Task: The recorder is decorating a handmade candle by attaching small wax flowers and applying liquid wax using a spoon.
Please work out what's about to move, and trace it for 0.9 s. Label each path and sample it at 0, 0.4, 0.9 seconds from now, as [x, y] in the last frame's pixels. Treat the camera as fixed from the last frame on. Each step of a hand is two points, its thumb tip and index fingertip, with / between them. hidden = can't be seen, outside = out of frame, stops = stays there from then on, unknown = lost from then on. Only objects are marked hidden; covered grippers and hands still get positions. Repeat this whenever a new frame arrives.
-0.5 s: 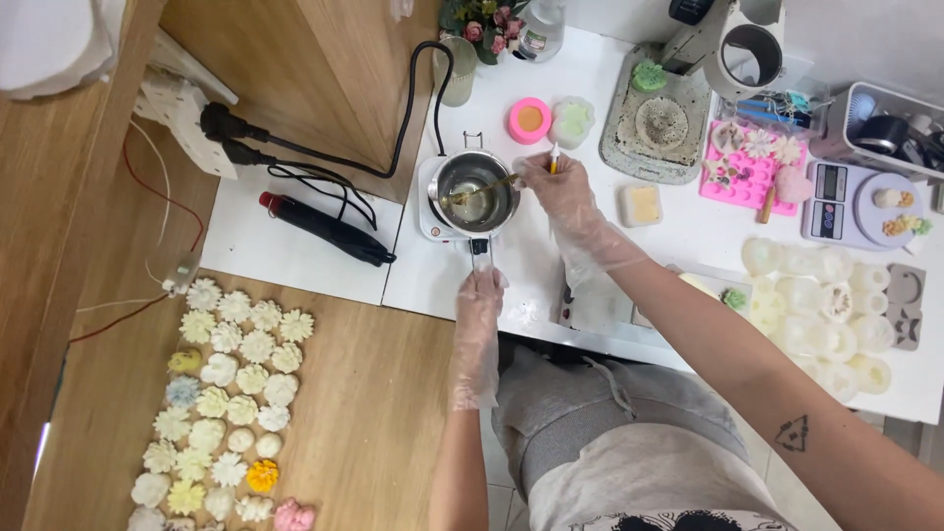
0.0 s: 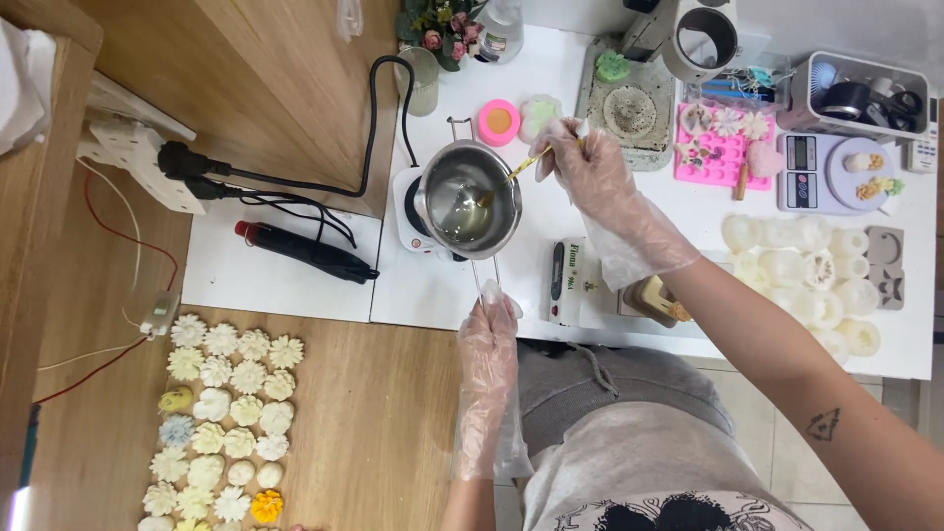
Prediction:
steel wax melting pot: [469, 199] [483, 206] [513, 240]
gold long-handled spoon: [519, 168] [525, 189] [568, 221]
left hand: [496, 298]/[510, 311] [514, 312]/[518, 317] [541, 351]/[551, 366]
right hand: [553, 130]/[537, 154] [562, 143]/[549, 172] [612, 167]/[598, 194]

